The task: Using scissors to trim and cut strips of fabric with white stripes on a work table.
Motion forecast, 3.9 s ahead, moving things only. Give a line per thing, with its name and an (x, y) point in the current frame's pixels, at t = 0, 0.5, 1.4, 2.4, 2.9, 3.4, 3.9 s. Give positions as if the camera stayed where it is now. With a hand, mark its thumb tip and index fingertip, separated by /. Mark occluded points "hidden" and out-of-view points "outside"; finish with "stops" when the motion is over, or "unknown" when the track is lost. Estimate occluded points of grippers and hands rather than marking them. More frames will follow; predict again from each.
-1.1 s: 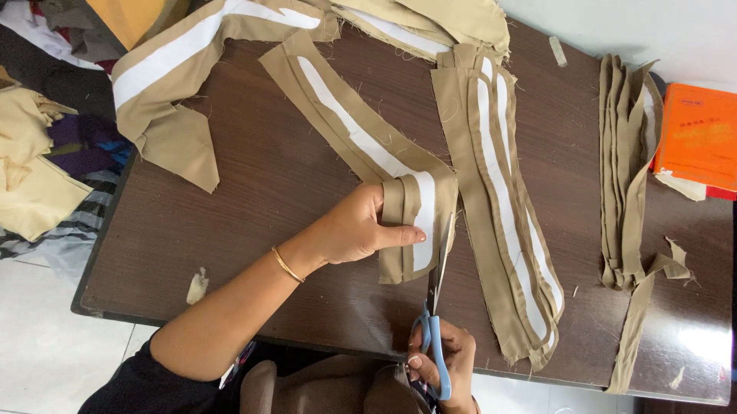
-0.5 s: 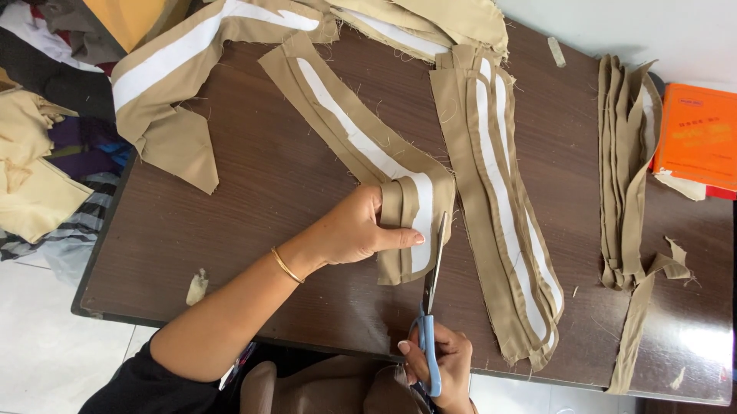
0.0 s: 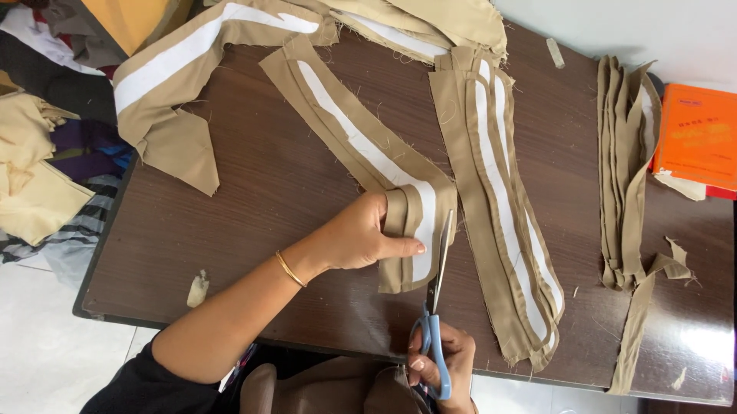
blue-handled scissors: (433, 308) (437, 299) (420, 304) (429, 298) (434, 302) (432, 293) (422, 302)
tan fabric strip with white stripe: (375, 161) (380, 165) (377, 145) (394, 158) (401, 154) (408, 156) (408, 153)
left hand: (424, 248)/(394, 244) (427, 251)/(390, 244) (412, 199)/(381, 216) (426, 216)/(391, 230) (429, 222)/(412, 231) (432, 227)/(403, 238) (417, 196)/(430, 184)
right hand: (408, 358)/(412, 354) (411, 343)/(418, 348) (390, 344)/(407, 359) (396, 334)/(414, 351) (406, 346)/(415, 349) (401, 329)/(418, 344) (390, 343)/(406, 356)

